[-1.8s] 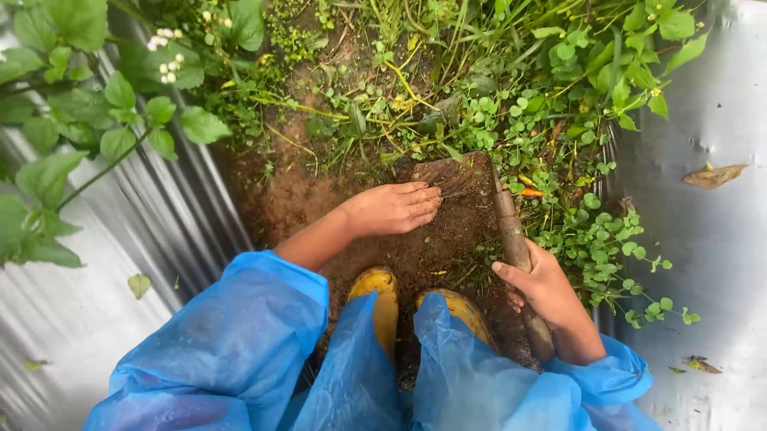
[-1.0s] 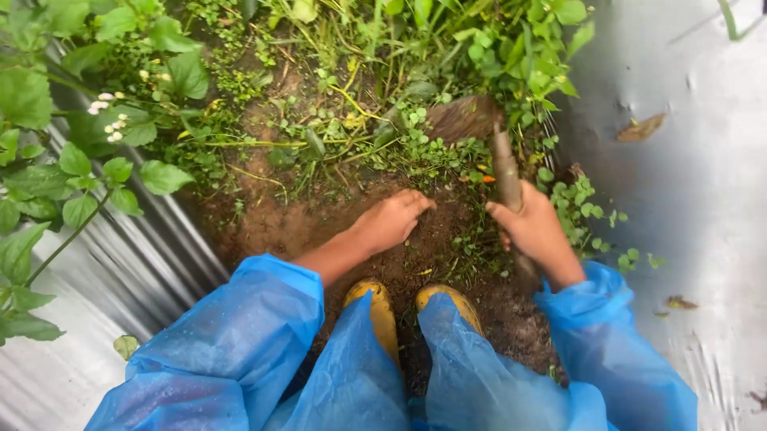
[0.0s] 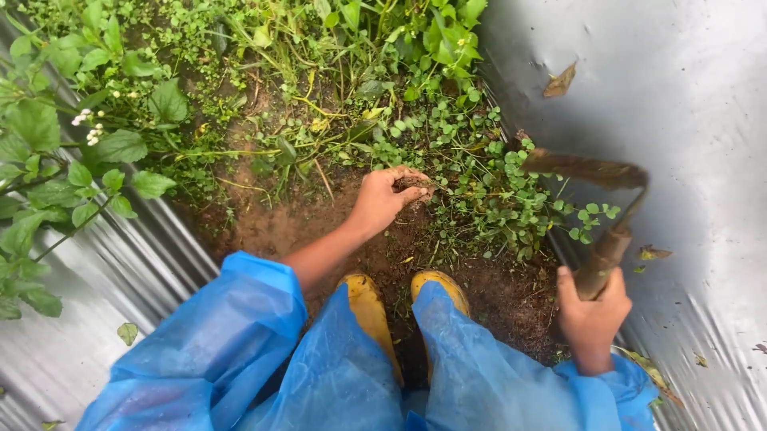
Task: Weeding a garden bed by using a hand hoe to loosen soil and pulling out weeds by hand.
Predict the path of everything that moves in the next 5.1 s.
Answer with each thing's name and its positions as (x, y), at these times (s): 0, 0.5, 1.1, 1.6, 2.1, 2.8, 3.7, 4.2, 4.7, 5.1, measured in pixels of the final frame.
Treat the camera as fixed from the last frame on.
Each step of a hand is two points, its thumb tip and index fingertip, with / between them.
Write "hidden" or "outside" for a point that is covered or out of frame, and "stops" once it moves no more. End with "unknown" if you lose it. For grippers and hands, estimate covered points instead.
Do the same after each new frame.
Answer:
hand hoe with wooden handle: (615, 239) (656, 218) (638, 224) (596, 232) (524, 213) (523, 267) (551, 265) (536, 263) (507, 195) (500, 192)
clump of clover-like weeds: (515, 200) (529, 195) (503, 215) (501, 210) (488, 216) (484, 231) (476, 229) (476, 227) (450, 233) (442, 242)
left hand: (422, 191)/(426, 181) (487, 215)/(520, 234) (463, 216)/(482, 196) (459, 215)/(479, 201) (458, 214)/(474, 206) (446, 221)/(454, 223) (437, 228)/(449, 232) (450, 233)/(452, 233) (426, 250)/(434, 251) (414, 279)/(438, 270)
right hand: (562, 270)/(582, 276) (598, 241)/(612, 248) (592, 244)/(616, 256) (576, 249)/(599, 257) (514, 250)/(533, 249) (516, 301)/(533, 299) (529, 292)/(545, 295) (518, 297)/(529, 300) (492, 248)/(498, 239) (489, 253)/(498, 251)

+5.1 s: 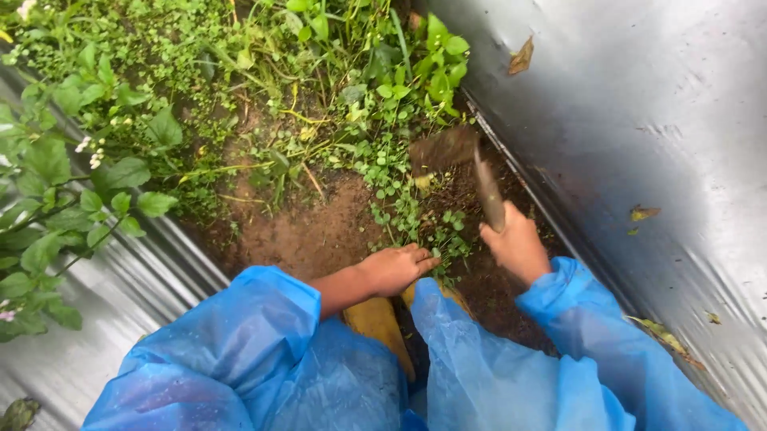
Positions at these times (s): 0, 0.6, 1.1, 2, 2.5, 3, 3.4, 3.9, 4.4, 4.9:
hand hoe with wooden handle: (483, 174) (490, 188) (536, 272) (498, 203) (526, 252) (543, 279) (498, 228) (492, 212) (503, 190) (497, 214)
clump of clover-like weeds: (434, 230) (433, 235) (472, 260) (467, 260) (484, 274) (493, 287) (485, 279) stops
left hand: (412, 269)/(434, 258) (408, 271)/(429, 257) (408, 243)/(388, 190) (422, 293)/(455, 264) (424, 297)/(460, 286) (414, 300)/(436, 285) (428, 294)/(441, 286) (409, 282)/(426, 282) (408, 282)/(415, 276) (397, 278)/(406, 269)
right hand: (481, 235)/(489, 231) (487, 244)/(495, 239) (534, 319)/(545, 315) (503, 258)/(510, 241) (530, 304)/(536, 294) (548, 336)/(555, 329) (509, 281)/(512, 279) (507, 268)/(510, 265) (507, 260)/(514, 250) (511, 271)/(515, 262)

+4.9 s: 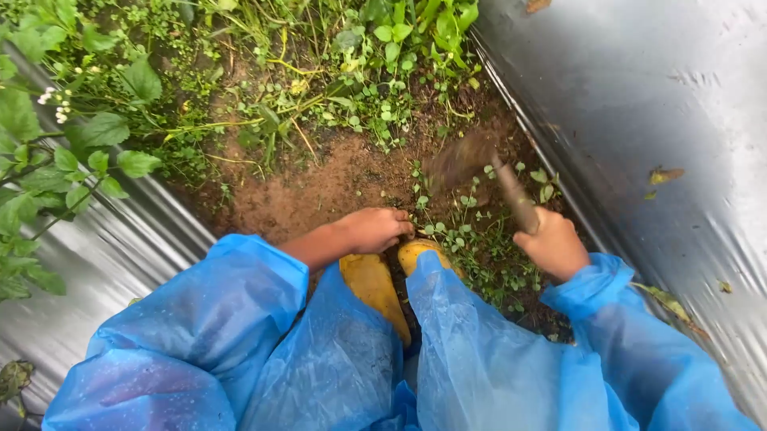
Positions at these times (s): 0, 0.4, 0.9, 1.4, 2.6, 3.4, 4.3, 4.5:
hand hoe with wooden handle: (506, 177) (539, 222) (462, 188) (459, 206) (559, 13) (484, 69) (439, 83) (433, 118)
broad-leaved green weed: (446, 34) (446, 34) (446, 34) (446, 34) outside (408, 48) (379, 112) (373, 105)
left hand: (398, 242)/(407, 233) (397, 232)/(400, 224) (399, 205)/(390, 190) (380, 224)/(371, 210) (432, 52)/(439, 33) (416, 141)/(421, 139) (382, 194)/(390, 190) (398, 197)/(397, 187)
right hand: (517, 237)/(521, 228) (545, 279)/(552, 265) (486, 245)/(488, 234) (486, 259)/(490, 248) (508, 99)/(515, 100) (478, 136)/(498, 123) (444, 143)/(453, 144) (441, 167)/(452, 164)

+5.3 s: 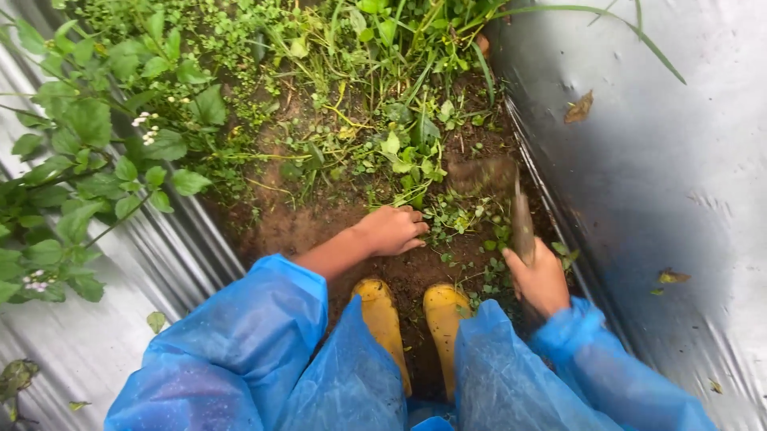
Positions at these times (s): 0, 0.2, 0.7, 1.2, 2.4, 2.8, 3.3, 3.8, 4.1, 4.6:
hand hoe with wooden handle: (520, 204) (511, 178) (446, 214) (512, 178) (495, 269) (532, 234) (561, 257) (557, 329) (569, 274) (485, 168)
broad-leaved green weed: (410, 158) (410, 158) (379, 158) (386, 154) stops
tangle of small leafy weeds: (461, 218) (453, 211) (447, 235) (458, 241) (477, 270) (480, 255) (488, 269) (504, 300) (511, 297) (511, 297)
left hand: (421, 243)/(424, 230) (414, 242)/(419, 228) (401, 251)/(408, 237) (403, 255)/(414, 243) (410, 292)/(415, 277) (425, 288)/(429, 287) (435, 271)/(441, 266) (418, 295)/(413, 291) (427, 276)/(424, 272) (416, 266)/(411, 264)
right hand: (502, 252)/(511, 260) (491, 233)/(497, 239) (462, 255)/(468, 254) (498, 239)/(509, 242) (507, 322)/(515, 323) (524, 284)/(528, 287) (532, 305)/(544, 304) (543, 374)/(562, 369) (547, 324)/(561, 325) (473, 221)/(485, 217)

